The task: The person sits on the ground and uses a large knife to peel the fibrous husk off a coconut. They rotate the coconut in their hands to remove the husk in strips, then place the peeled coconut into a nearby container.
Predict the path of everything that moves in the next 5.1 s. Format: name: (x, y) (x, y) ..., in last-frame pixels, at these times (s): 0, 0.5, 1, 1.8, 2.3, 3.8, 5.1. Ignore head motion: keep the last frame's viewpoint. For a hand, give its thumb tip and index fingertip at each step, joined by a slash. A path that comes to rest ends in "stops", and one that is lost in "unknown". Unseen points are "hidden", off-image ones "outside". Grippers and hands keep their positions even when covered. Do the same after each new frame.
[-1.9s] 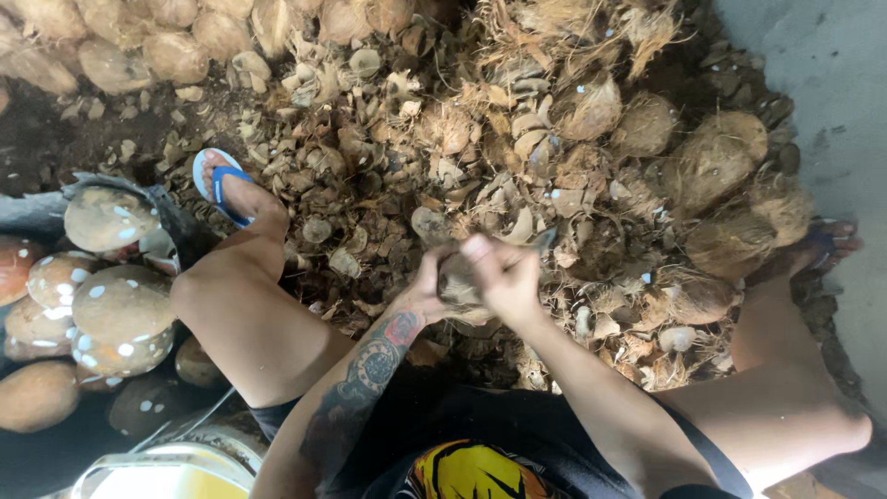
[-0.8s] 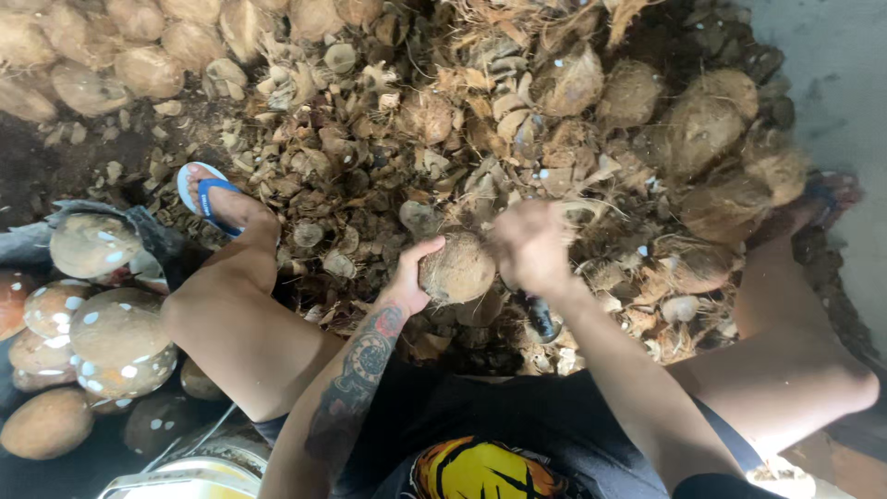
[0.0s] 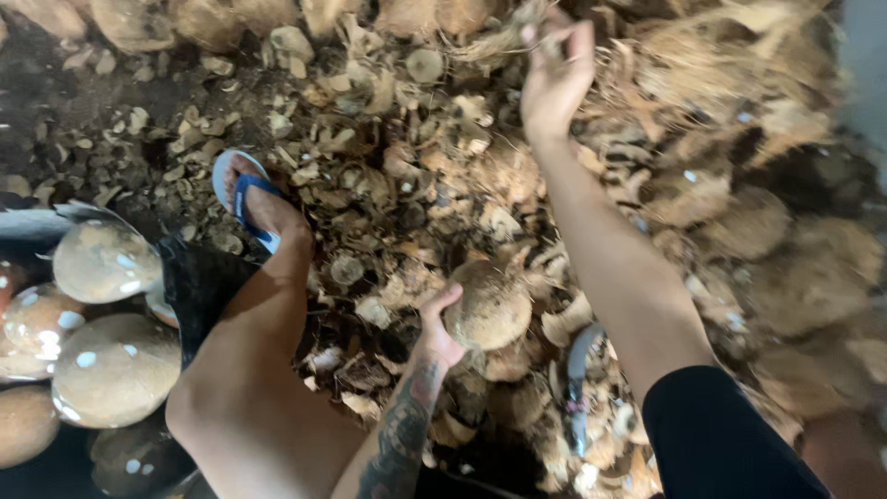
brown coconut: (488, 305) (490, 306) (482, 327) (485, 329) (484, 323) (468, 323) (473, 334)
large curved knife: (577, 381) (577, 381) (572, 349) outside (558, 475) (507, 475) outside
left hand: (457, 287)/(482, 271) (467, 287)/(473, 261) (453, 294)/(470, 284) (459, 295)/(481, 296) (460, 293)/(469, 290) (478, 311)/(486, 316) (458, 299)/(480, 295)
right hand: (558, 32)/(556, 41) (533, 211)/(539, 177) (535, 378)/(558, 374) (621, 486)/outside outside outside outside

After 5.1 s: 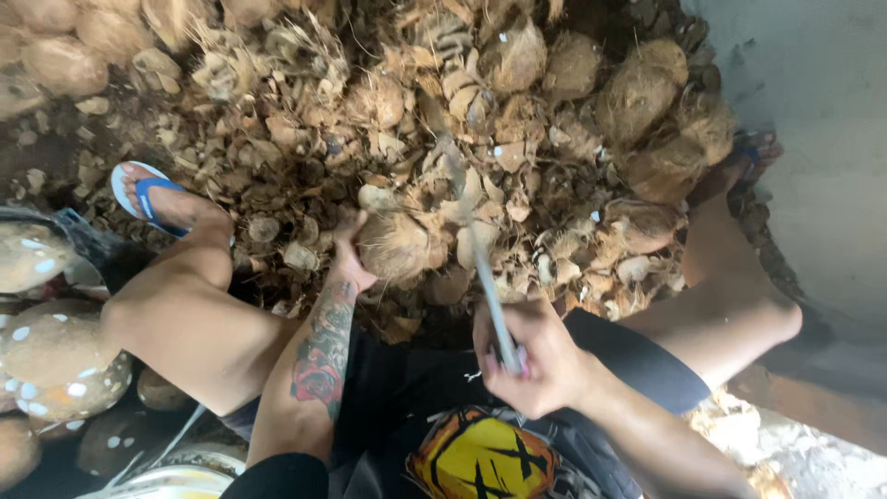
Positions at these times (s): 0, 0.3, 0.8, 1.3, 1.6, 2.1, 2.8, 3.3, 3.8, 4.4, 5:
brown coconut: (394, 245) (398, 249) (385, 235) (391, 246) (384, 246) (393, 246) (384, 238) (394, 242) (387, 230) stops
large curved knife: (485, 277) (478, 267) (487, 293) (549, 363) (469, 257) (451, 283) (452, 279) (456, 294) (611, 360) (464, 286) (466, 290)
left hand: (363, 214)/(390, 213) (373, 213)/(394, 218) (349, 219)/(379, 221) (357, 218)/(388, 227) (347, 217)/(380, 218) (362, 220)/(389, 220) (353, 211)/(376, 211) (367, 215)/(390, 225) (352, 210)/(375, 211) (357, 211)/(373, 211) (356, 215)/(368, 213)
right hand: (477, 363)/(488, 359) (481, 319)/(484, 322) (467, 327)/(472, 336) (469, 322)/(469, 318) (483, 321)/(494, 337) (472, 345)/(488, 355) (464, 333)/(480, 342) (472, 322)/(476, 322) (474, 331)/(479, 325) (463, 322)/(475, 329) (456, 318)/(465, 334)

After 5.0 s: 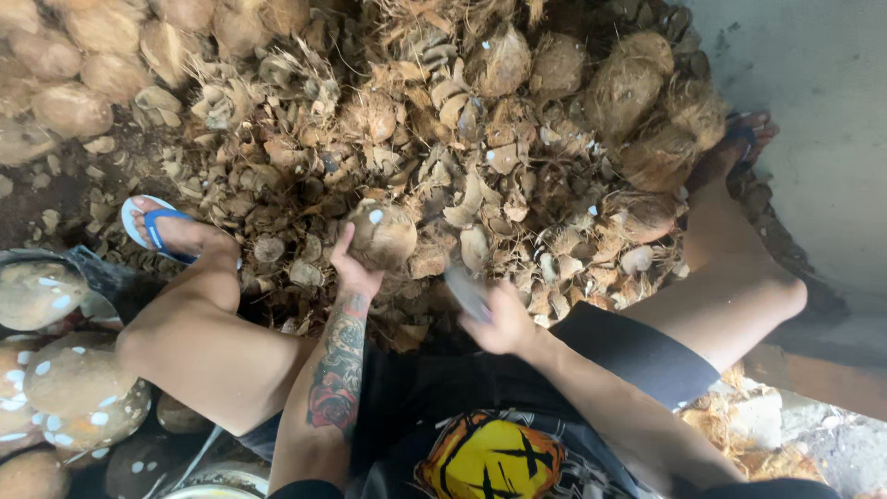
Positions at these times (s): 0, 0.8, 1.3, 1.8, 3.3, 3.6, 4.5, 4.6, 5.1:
brown coconut: (381, 236) (373, 240) (378, 239) (380, 235) (383, 242) (386, 245) (376, 247) (367, 249) (382, 237)
large curved knife: (466, 291) (467, 270) (465, 302) (431, 273) (533, 320) (453, 260) (460, 278) (467, 272) (686, 343)
left hand: (355, 225)/(366, 222) (322, 221)/(361, 206) (338, 214)/(363, 206) (350, 217)/(364, 210) (351, 219)/(374, 218) (351, 221)/(373, 220) (344, 218)/(372, 210) (335, 208)/(369, 193) (350, 218)/(375, 215)
right hand: (458, 319)/(467, 334) (477, 325)/(489, 336) (465, 331)/(476, 349) (457, 328)/(468, 328) (471, 329)/(477, 334) (475, 332)/(489, 336) (474, 334)/(482, 344) (481, 326)/(487, 339) (487, 336)/(500, 344)

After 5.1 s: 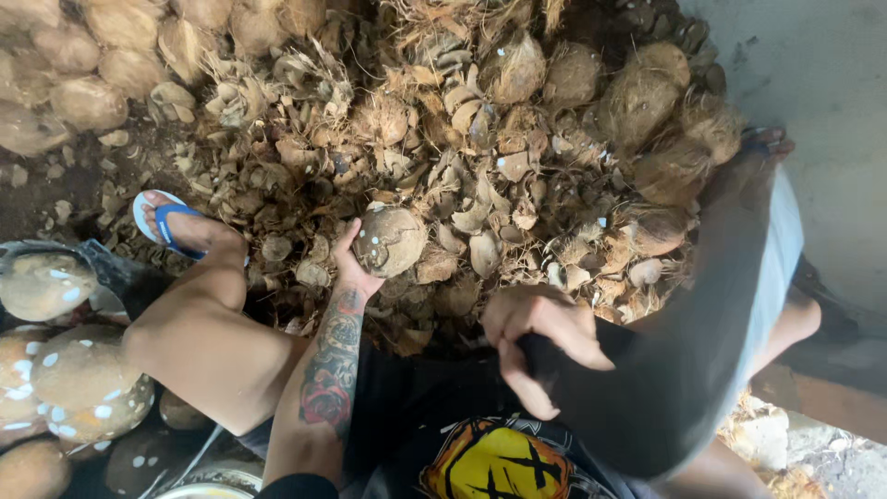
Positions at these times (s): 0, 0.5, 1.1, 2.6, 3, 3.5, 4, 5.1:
brown coconut: (389, 241) (384, 225) (381, 231) (380, 234) (390, 246) (390, 250) (388, 241) (400, 260)
large curved knife: (700, 360) (449, 273) (478, 273) (468, 290) (470, 285) (444, 281) (636, 343) (472, 283)
left hand: (358, 221)/(383, 219) (336, 213)/(374, 203) (338, 212)/(362, 203) (350, 225)/(363, 214) (350, 221)/(369, 216) (361, 227)/(378, 225) (347, 225)/(382, 219) (370, 231)/(390, 230)
right hand: (496, 347)/(510, 356) (470, 352)/(485, 369) (481, 328)/(495, 344) (457, 394)/(474, 388) (472, 327)/(486, 357) (458, 339)/(474, 342) (498, 370)/(512, 378) (472, 324)/(482, 349)

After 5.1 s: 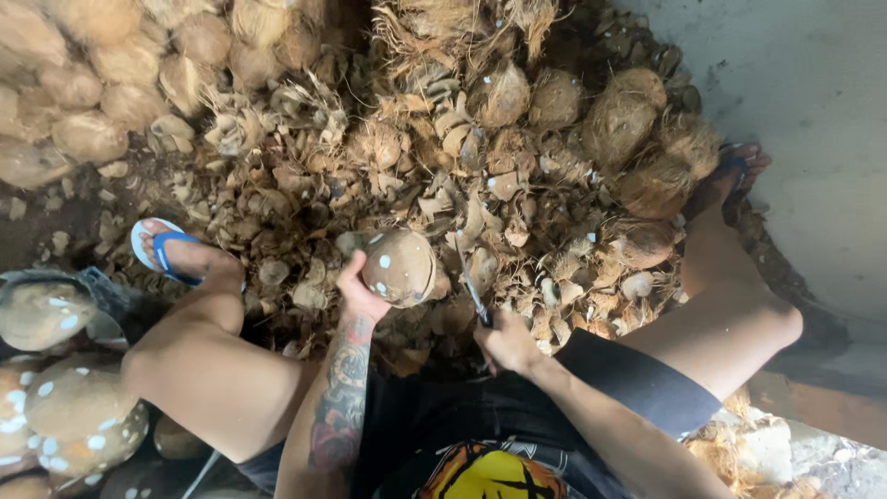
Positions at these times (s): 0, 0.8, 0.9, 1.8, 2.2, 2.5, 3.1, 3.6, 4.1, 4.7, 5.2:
brown coconut: (399, 268) (395, 261) (395, 267) (398, 269) (391, 250) (386, 254) (381, 254) (398, 265) (390, 256) (393, 251) (399, 260)
large curved knife: (471, 288) (558, 271) (606, 398) (437, 298) (599, 389) (480, 265) (469, 262) (479, 285) (473, 303) (474, 292) (454, 289)
left hand: (369, 240)/(389, 239) (376, 234)/(387, 242) (379, 234)/(390, 245) (371, 240)/(383, 239) (364, 229)/(377, 229) (349, 226)/(368, 225) (349, 228)/(364, 225) (367, 234)/(388, 231) (354, 239)/(370, 227) (354, 237)/(373, 227) (369, 240)/(382, 235)
right hand: (472, 329)/(481, 354) (490, 335)/(493, 343) (479, 346)/(476, 331) (453, 363)/(466, 364) (471, 334)/(485, 339) (479, 322)/(490, 350) (473, 331)/(485, 350) (487, 335)/(496, 351) (468, 339)/(475, 360) (472, 338)/(479, 352) (457, 336)/(467, 346)

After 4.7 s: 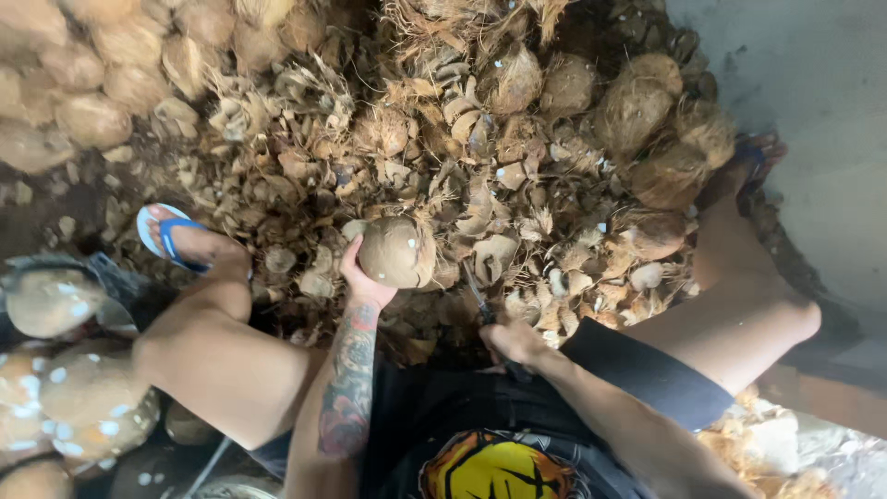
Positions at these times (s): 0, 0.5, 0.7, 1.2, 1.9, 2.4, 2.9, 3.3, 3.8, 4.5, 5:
brown coconut: (396, 252) (402, 262) (408, 268) (403, 265) (410, 271) (405, 275) (392, 258) (397, 264) (396, 258) (403, 264) (405, 261)
large curved knife: (478, 295) (458, 292) (487, 263) (474, 284) (499, 246) (492, 279) (455, 303) (486, 334) (484, 389) (448, 308) (511, 246)
left hand: (357, 238)/(377, 228) (373, 242)/(385, 236) (383, 243)/(398, 240) (369, 241)/(390, 234) (380, 244)/(398, 242) (371, 242)/(387, 240) (360, 238)/(377, 230) (374, 240)/(388, 240) (382, 224)/(388, 235) (392, 233)/(394, 238) (375, 228)/(397, 229)
right hand: (476, 342)/(482, 356) (461, 339)/(472, 349) (478, 311)/(491, 348) (480, 339)/(489, 361) (490, 316)/(495, 327) (492, 325)/(504, 348) (457, 345)/(474, 351) (491, 348)/(497, 336) (484, 358)/(483, 336) (496, 349)/(491, 330) (506, 292)/(516, 287)

